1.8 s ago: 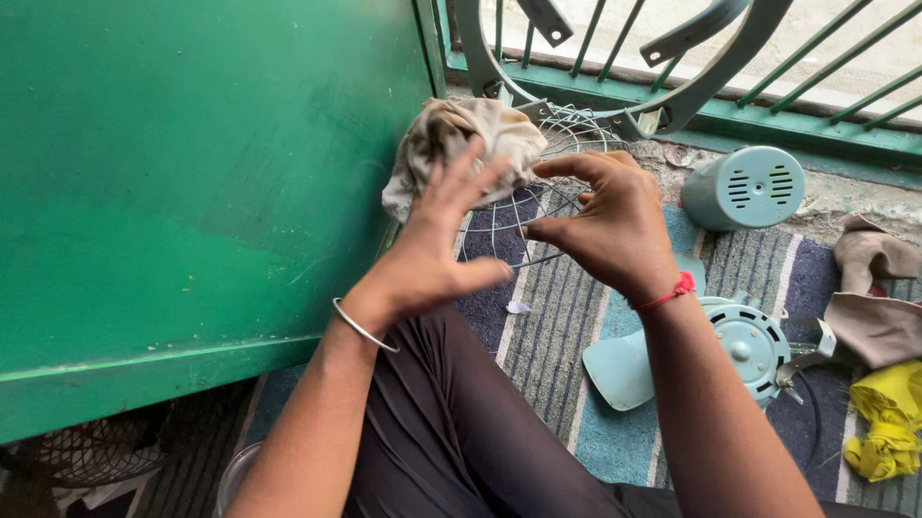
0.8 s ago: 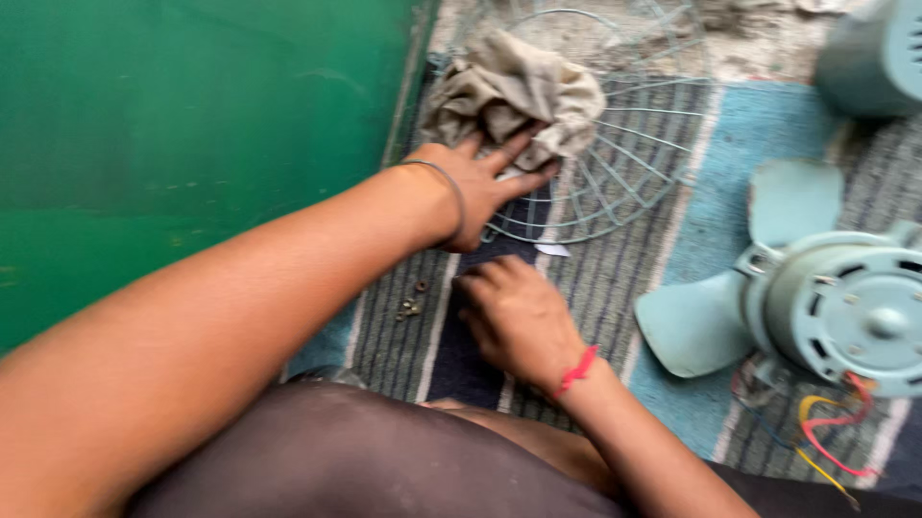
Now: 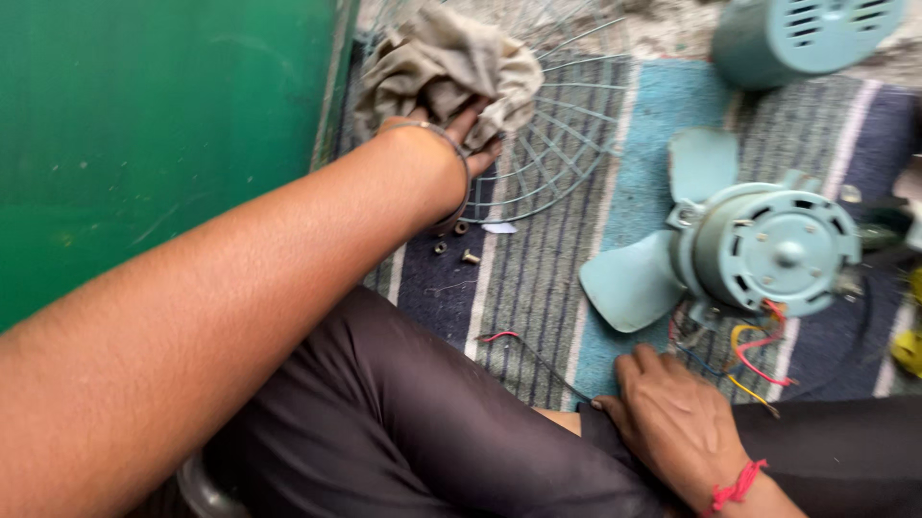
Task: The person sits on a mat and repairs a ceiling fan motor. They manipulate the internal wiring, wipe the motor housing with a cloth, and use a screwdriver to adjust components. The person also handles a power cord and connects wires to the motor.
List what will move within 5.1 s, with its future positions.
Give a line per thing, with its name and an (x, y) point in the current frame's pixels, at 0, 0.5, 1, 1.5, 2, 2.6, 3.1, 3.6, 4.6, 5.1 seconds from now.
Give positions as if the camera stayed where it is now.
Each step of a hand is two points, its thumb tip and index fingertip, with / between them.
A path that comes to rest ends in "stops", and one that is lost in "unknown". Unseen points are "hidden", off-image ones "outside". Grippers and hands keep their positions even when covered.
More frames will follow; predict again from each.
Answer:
light blue fan motor with blades: (778, 252) (778, 252) (778, 252) (907, 243) (896, 242) (754, 223) outside outside (790, 259) (788, 239)
crumpled yellow cloth: (909, 324) (909, 324) (909, 324) (909, 324) (909, 324) (909, 324) (909, 324) outside (905, 233) (905, 233)
bent metal bracket: (884, 246) (884, 246) (884, 246) outside outside hidden hidden hidden hidden (912, 235)
left hand: (435, 214)/(495, 155) (629, 288)/(615, 287) (628, 361)/(648, 232) (672, 304)/(733, 249) (697, 280)/(739, 244) (643, 270)/(663, 219) (892, 464)/outside outside (785, 312)/(836, 176) (786, 311)/(775, 181)
right hand: (601, 408)/(629, 375) (670, 437)/(710, 354) (855, 386)/(857, 345) (739, 432)/(755, 406) (640, 359)/(639, 341) (919, 427)/outside outside outside (851, 346)/(860, 342) (784, 383)/(843, 350)

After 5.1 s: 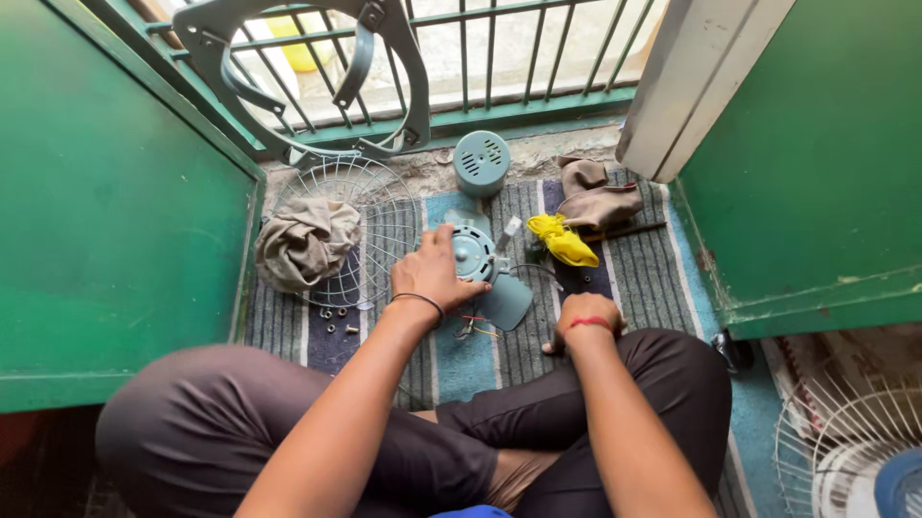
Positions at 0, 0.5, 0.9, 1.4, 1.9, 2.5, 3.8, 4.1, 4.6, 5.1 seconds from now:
crumpled yellow cloth: (562, 240) (529, 237) (513, 236) stops
bent metal bracket: (507, 235) (507, 235) (480, 223) (491, 223) (491, 223) (491, 223) hidden hidden (455, 236) (448, 234)
left hand: (483, 291)/(446, 229) (494, 287)/(443, 231) (484, 290)/(440, 229) (487, 287)/(441, 222) (406, 267)/(398, 241) (401, 239)/(407, 222) (402, 201)/(437, 239) (411, 204)/(440, 233) (410, 204)/(438, 238) (420, 213)/(446, 237)
right hand: (548, 349)/(580, 317) (516, 256)/(516, 248) (486, 221)/(483, 228) (587, 235)/(585, 240) (587, 252)/(597, 246) (491, 234)/(490, 227) (428, 228)/(430, 224) (433, 222)/(435, 216) (433, 232)/(434, 220) (424, 235)/(426, 226)

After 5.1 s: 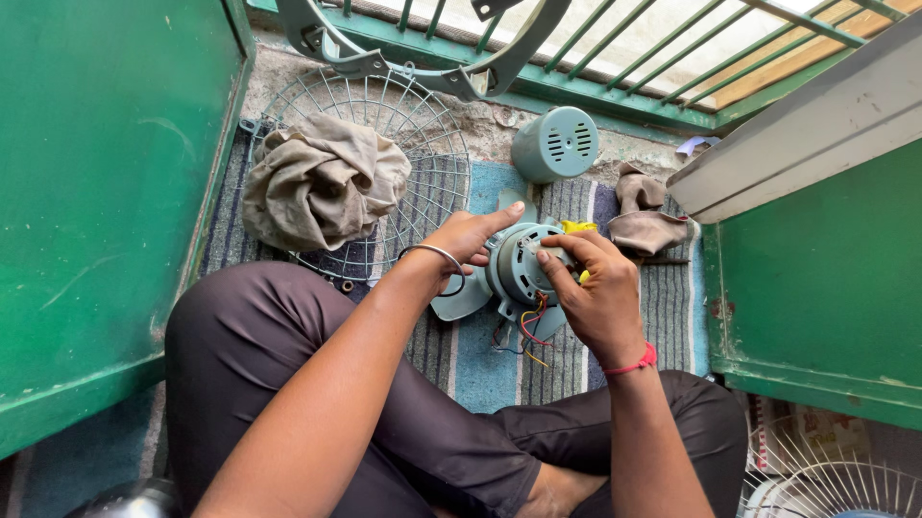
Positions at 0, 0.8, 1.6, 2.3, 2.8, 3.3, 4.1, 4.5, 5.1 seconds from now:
left hand: (517, 210)/(511, 235) (528, 246)/(501, 266) (520, 243)/(495, 262) (526, 235)/(501, 252) (523, 233)/(511, 247) stops
right hand: (545, 255)/(546, 242) (626, 272)/(637, 247) (643, 301)/(646, 297) (530, 255)/(532, 248) (526, 251)/(528, 241) (522, 249)/(534, 243) (517, 252)/(542, 235) (514, 253)/(537, 239) (523, 261)/(543, 242)

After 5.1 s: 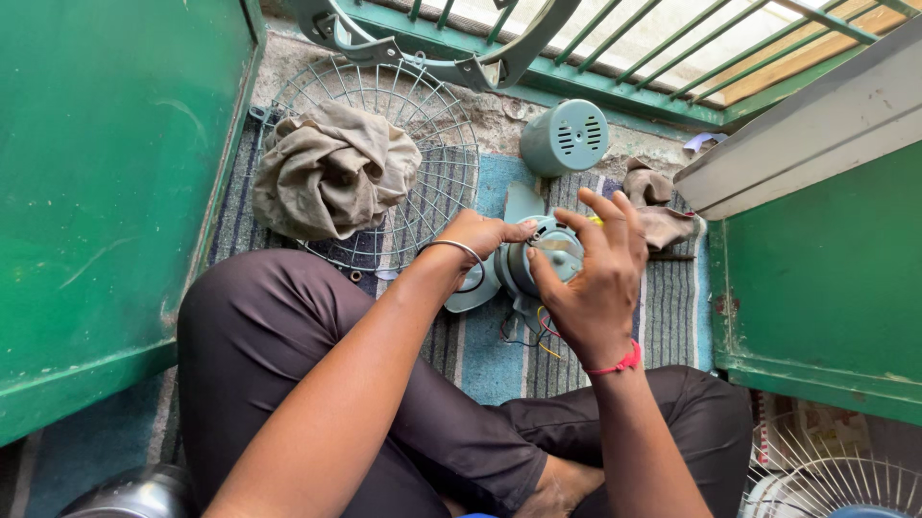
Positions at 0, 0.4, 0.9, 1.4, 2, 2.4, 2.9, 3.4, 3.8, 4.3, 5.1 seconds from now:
left hand: (533, 226)/(521, 241) (508, 188)/(500, 228) (504, 176)/(500, 213) (505, 183)/(502, 221) (510, 189)/(499, 222) (508, 189)/(496, 228) (512, 192)/(503, 235) (515, 190)/(496, 228) (514, 194)/(500, 237) (525, 217)/(516, 242) (528, 279)/(522, 227)
right hand: (535, 253)/(555, 235) (528, 243)/(546, 241) (520, 240)/(542, 236) (526, 244)/(543, 230) (533, 243)/(546, 233) (527, 242)/(550, 237) (529, 245)/(541, 242) (528, 243)/(540, 235) (532, 243)/(539, 239) (531, 242)/(545, 239) (541, 251)/(549, 239)

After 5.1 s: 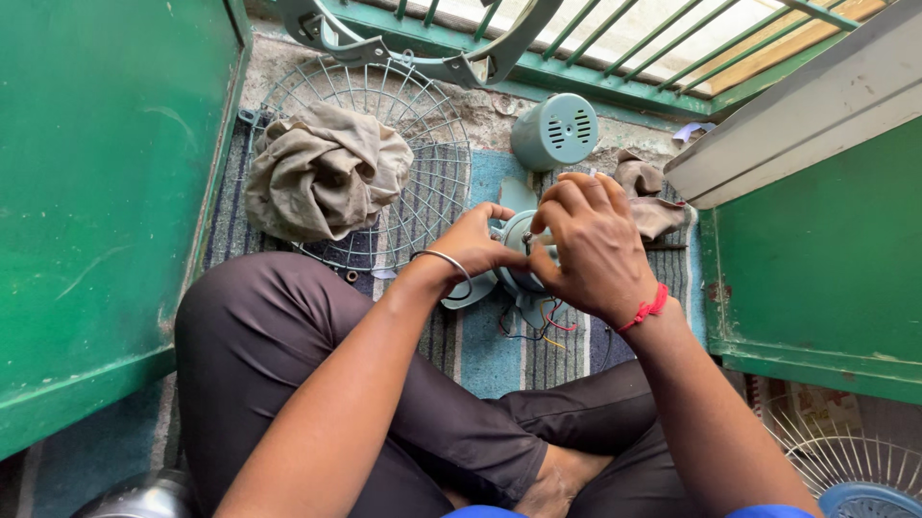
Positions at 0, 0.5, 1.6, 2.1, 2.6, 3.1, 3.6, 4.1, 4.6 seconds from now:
light blue fan motor with blades: (530, 250) (528, 253) (528, 267) (547, 260) stops
left hand: (524, 271)/(516, 220) (526, 270)/(519, 223) (529, 281)/(511, 230) (522, 272)/(510, 211) (542, 258)/(535, 253) (545, 264)/(543, 259) (562, 279)/(566, 251) (566, 276)/(562, 253) (568, 273)/(564, 250)
right hand: (537, 243)/(545, 231) (528, 242)/(538, 230) (534, 265)/(537, 248) (575, 232)/(583, 215) (612, 306)/(610, 294) (602, 274)/(608, 270) (594, 309)/(604, 273) (569, 316)/(607, 263) (576, 313)/(596, 281)

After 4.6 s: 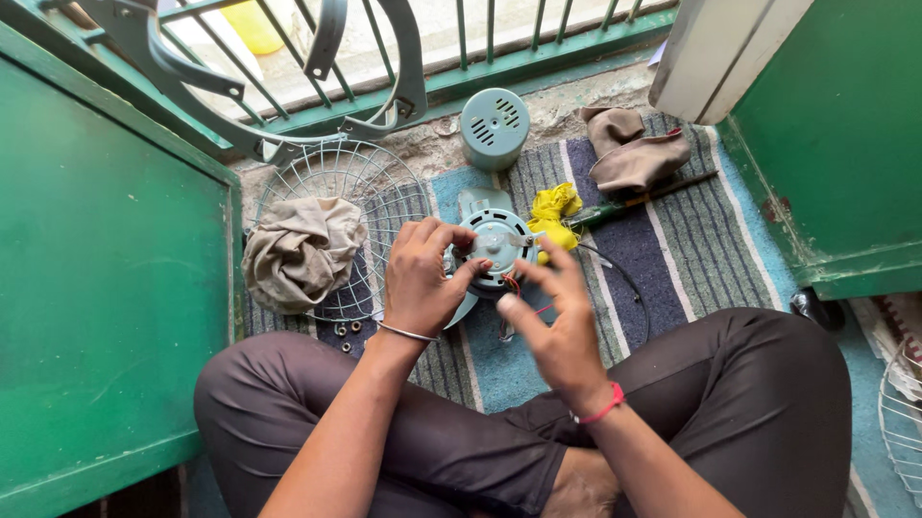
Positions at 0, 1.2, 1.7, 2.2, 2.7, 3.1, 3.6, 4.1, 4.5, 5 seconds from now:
left hand: (486, 262)/(470, 243) (480, 258)/(470, 243) (479, 257)/(471, 243) (478, 258)/(470, 247) (480, 261)/(470, 247) (479, 257)/(470, 245) (473, 257)/(468, 246) (466, 259)/(462, 246) (442, 255)/(459, 247) (443, 255)/(459, 246)
right hand: (509, 297)/(524, 257) (526, 243)/(540, 227) (533, 245)/(529, 230) (524, 246)/(544, 249) (528, 240)/(537, 229) (523, 239)/(537, 240) (526, 259)/(537, 255) (529, 261)/(542, 256) (522, 264)/(538, 252) (532, 253)/(546, 247)

